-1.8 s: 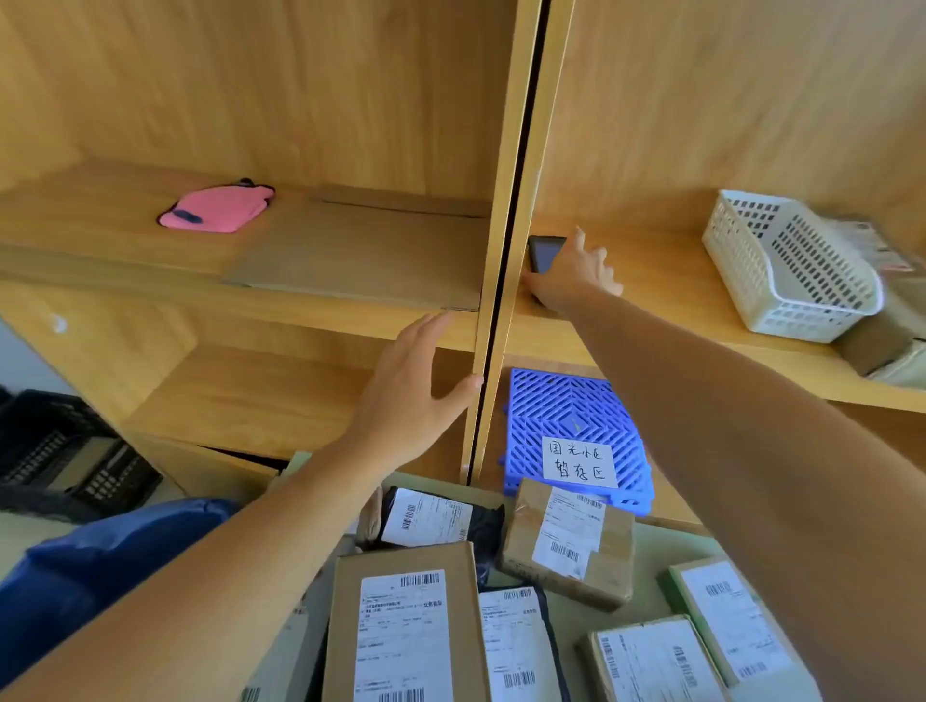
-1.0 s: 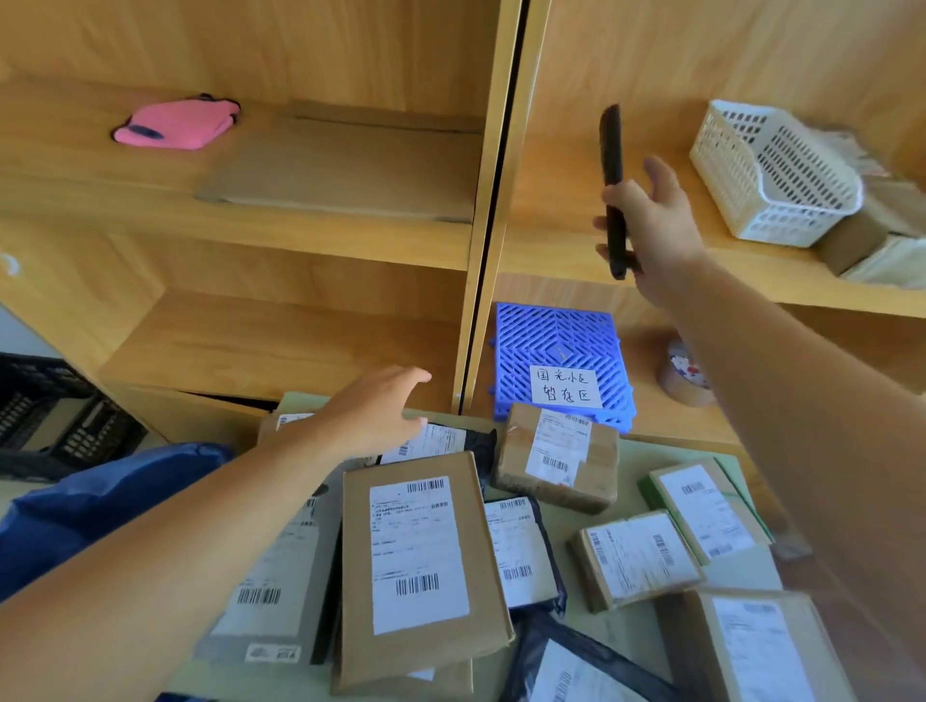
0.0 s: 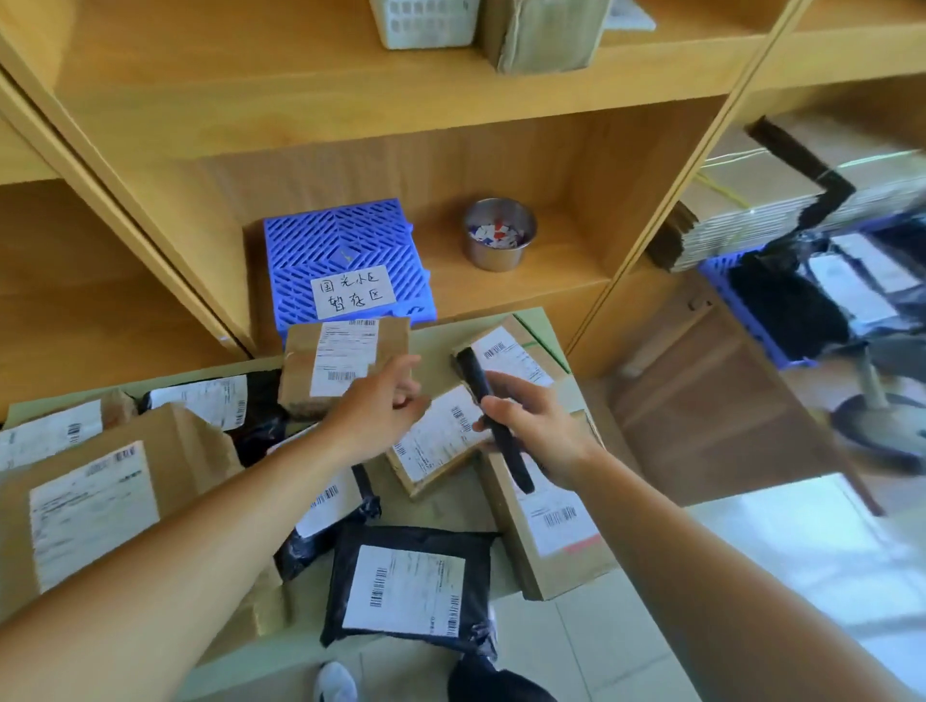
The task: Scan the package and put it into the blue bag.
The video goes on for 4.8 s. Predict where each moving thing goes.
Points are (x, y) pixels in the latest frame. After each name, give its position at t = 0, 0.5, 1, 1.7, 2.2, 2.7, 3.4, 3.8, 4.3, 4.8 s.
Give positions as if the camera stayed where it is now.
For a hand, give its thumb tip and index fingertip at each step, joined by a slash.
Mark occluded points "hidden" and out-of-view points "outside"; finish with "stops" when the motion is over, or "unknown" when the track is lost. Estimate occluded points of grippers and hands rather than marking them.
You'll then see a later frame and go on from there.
black handheld scanner: (493, 418) (568, 415) (574, 393) (534, 367) (147, 368) outside outside outside outside (562, 441)
green-edged cardboard box: (511, 362) (511, 362) (509, 369) (458, 316) outside outside outside outside hidden hidden
left hand: (428, 398)/(419, 358) (488, 357)/(453, 332) (488, 372)/(464, 349) (435, 320)/(413, 275) outside outside outside outside outside (462, 424)/(473, 378)
right hand: (479, 401)/(478, 383) (554, 429)/(575, 394) (556, 397)/(581, 370) (516, 387)/(548, 353) (102, 404)/(164, 307) outside outside outside outside/(27, 382) (526, 457)/(590, 384)

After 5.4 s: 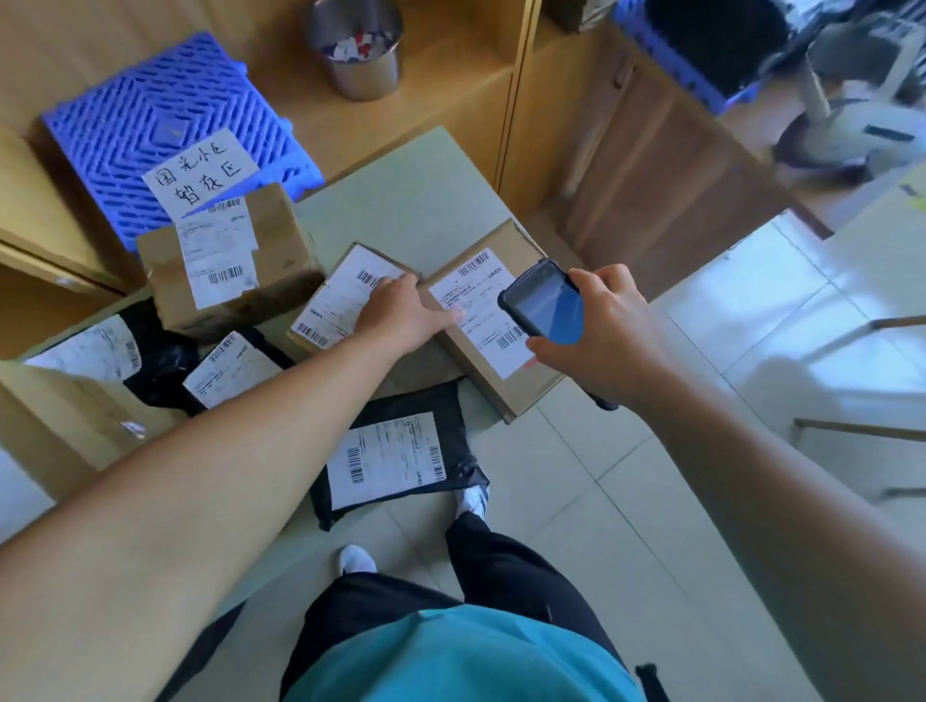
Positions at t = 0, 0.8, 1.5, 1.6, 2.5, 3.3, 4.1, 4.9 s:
black handheld scanner: (553, 316) (577, 264) (239, 325) (88, 379) outside outside outside (425, 473)
flat cardboard box with red mark: (493, 317) (500, 239) outside outside outside outside stops
left hand: (464, 314)/(423, 294) (461, 238)/(421, 189) outside outside outside outside outside (346, 496)/(319, 466)
right hand: (522, 340)/(565, 276) (546, 291)/(607, 241) (191, 399)/(235, 209) (38, 495)/(76, 273) outside outside outside (404, 517)/(440, 414)

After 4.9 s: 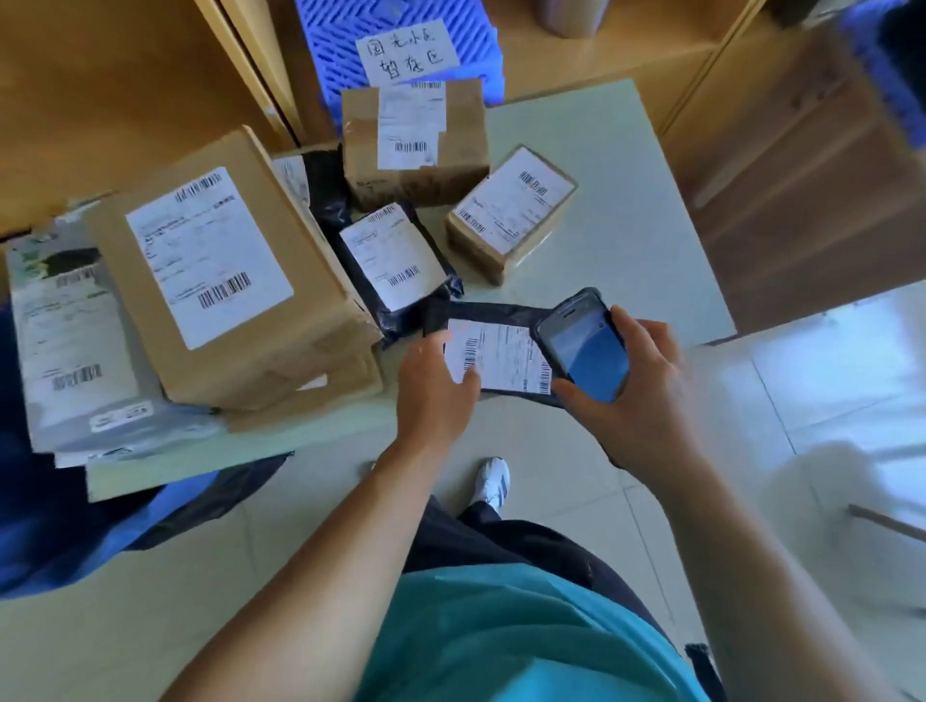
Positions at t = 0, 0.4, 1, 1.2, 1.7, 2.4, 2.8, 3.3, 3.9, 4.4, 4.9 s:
black handheld scanner: (586, 352) (560, 379) (557, 388) (565, 378) (590, 360) outside outside outside outside outside (379, 246)
flat black plastic mailer: (501, 355) (498, 353) (498, 353) (490, 364) (498, 302) outside outside outside outside stops
left hand: (473, 368)/(453, 336) (468, 374)/(438, 372) (441, 345)/(434, 353) (439, 312)/(431, 318) (398, 234)/(392, 247) outside outside outside outside outside (274, 217)/(249, 134)
right hand: (557, 382)/(616, 305) (542, 415)/(581, 339) (544, 426)/(574, 338) (553, 418)/(582, 332) (572, 401)/(613, 296) outside/(14, 202) outside outside outside outside (347, 291)/(423, 182)

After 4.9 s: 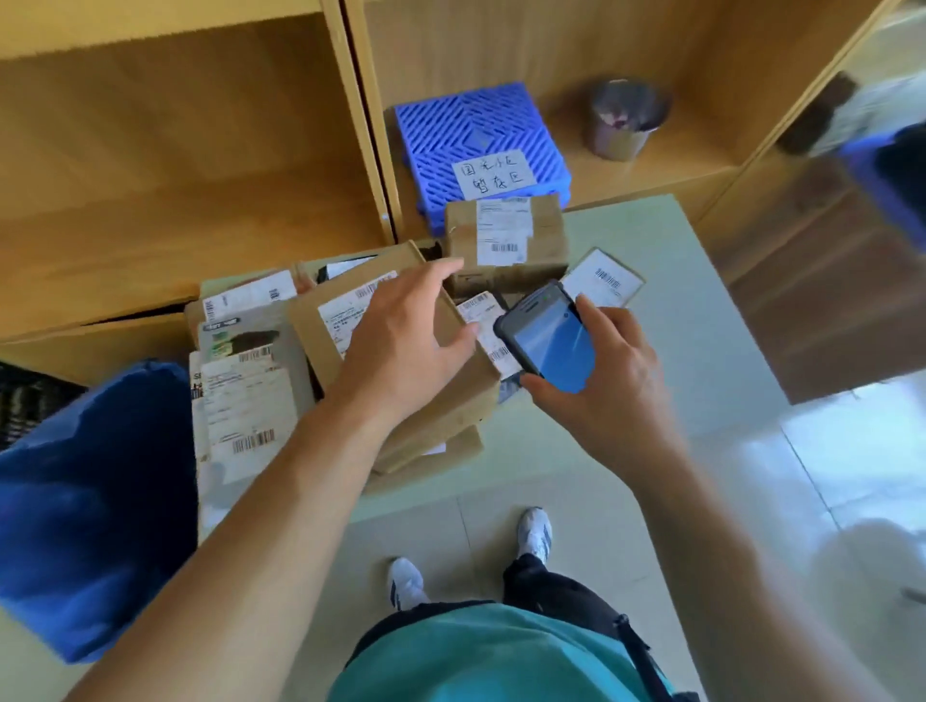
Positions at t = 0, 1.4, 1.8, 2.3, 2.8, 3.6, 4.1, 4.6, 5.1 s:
black handheld scanner: (550, 343) (721, 306) (712, 327) (652, 321) (286, 348) outside outside (66, 433) (377, 325)
small cardboard box with white label: (600, 282) (606, 262) (585, 259) (516, 231) (110, 206) (49, 549) (36, 521) (103, 501) (165, 483)
left hand: (473, 321)/(457, 262) (588, 295)/(606, 197) (557, 288)/(605, 182) (480, 295)/(495, 155) (70, 362)/outside (5, 622)/outside outside outside (323, 360)/(246, 302)
right hand: (527, 378)/(583, 297) (710, 336)/(741, 275) (706, 365)/(731, 292) (633, 362)/(677, 284) (258, 403)/(290, 265) outside outside (39, 480)/(63, 350) (353, 368)/(399, 256)

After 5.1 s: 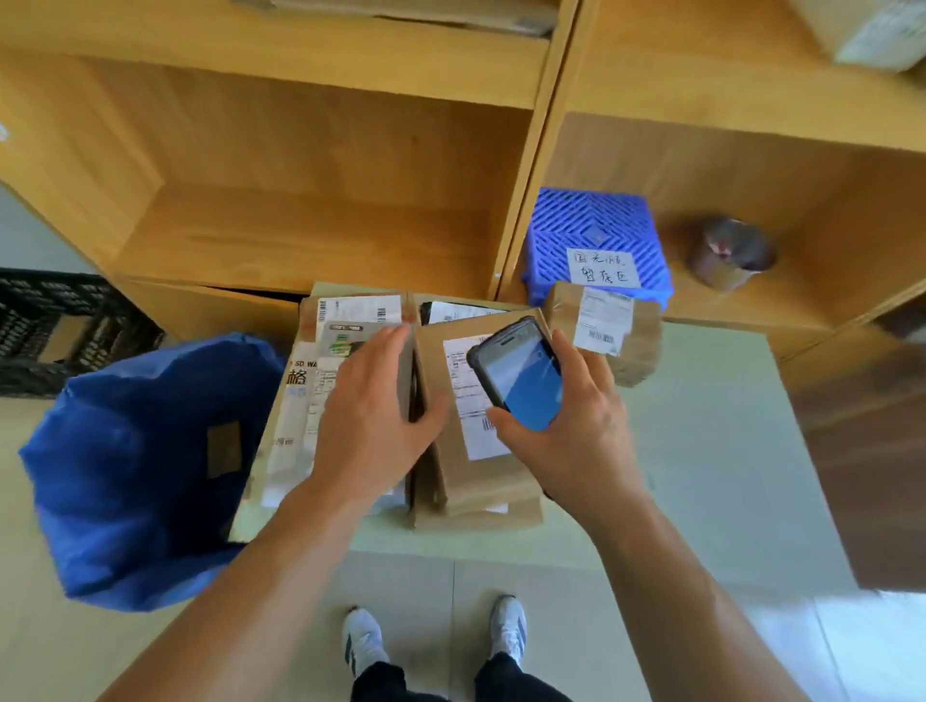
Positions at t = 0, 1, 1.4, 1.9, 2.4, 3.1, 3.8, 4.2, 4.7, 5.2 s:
black handheld scanner: (521, 379) (590, 408) (595, 422) (606, 422) (590, 416) (504, 400) (281, 368) (62, 369) (79, 366) (265, 347)
large brown cardboard box: (477, 412) (501, 388) (523, 380) (520, 379) (503, 354) (419, 248) (184, 277) (83, 404) (197, 443) (244, 478)
left hand: (453, 393)/(405, 322) (491, 468)/(466, 393) (494, 450)/(477, 408) (497, 396)/(471, 392) (480, 385)/(477, 396) (381, 313)/(345, 285) (89, 376)/(105, 369) outside outside (151, 332)/(116, 287)
right hand: (489, 411)/(558, 326) (564, 428)/(620, 358) (575, 441)/(619, 379) (585, 440)/(633, 380) (568, 434)/(616, 371) (480, 420)/(527, 346) (239, 406)/(294, 305) (18, 403)/(91, 303) (36, 393)/(106, 304) (226, 373)/(299, 290)

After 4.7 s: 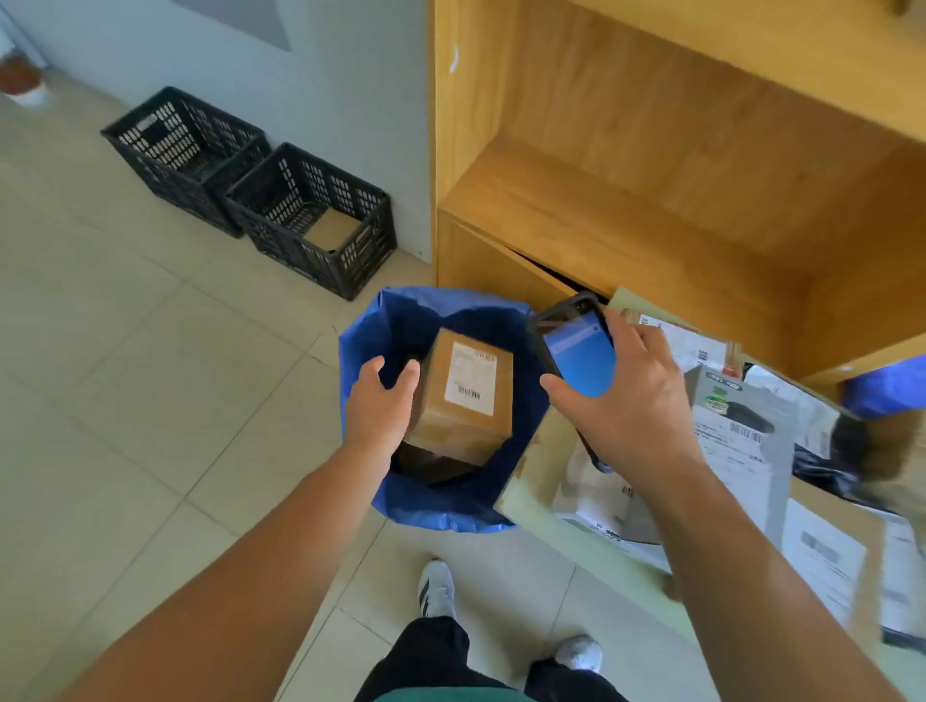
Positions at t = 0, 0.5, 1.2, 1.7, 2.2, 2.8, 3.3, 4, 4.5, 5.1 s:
black handheld scanner: (579, 356) (791, 427) (909, 564) (906, 549) outside outside outside (676, 389) (594, 396) (789, 485)
large brown cardboard box: (463, 395) (479, 438) (479, 438) (479, 438) (479, 438) (479, 438) (479, 438) (479, 438) (479, 438) hidden
gray product box: (738, 456) (738, 456) (738, 456) (750, 483) outside outside outside (530, 301) (444, 394) (513, 469)
left hand: (410, 358)/(376, 352) (688, 365)/(653, 300) (761, 566)/(710, 454) (719, 567)/(750, 476) (878, 419)/outside (882, 267)/outside (778, 275)/(863, 93) (518, 396)/(478, 307) (446, 429)/(402, 346) (649, 506)/(646, 420)
right hand: (548, 371)/(613, 304) (756, 442)/(845, 378) (878, 571)/outside (873, 564)/outside outside outside outside (646, 408)/(706, 330) (565, 406)/(621, 349) (761, 493)/(828, 450)

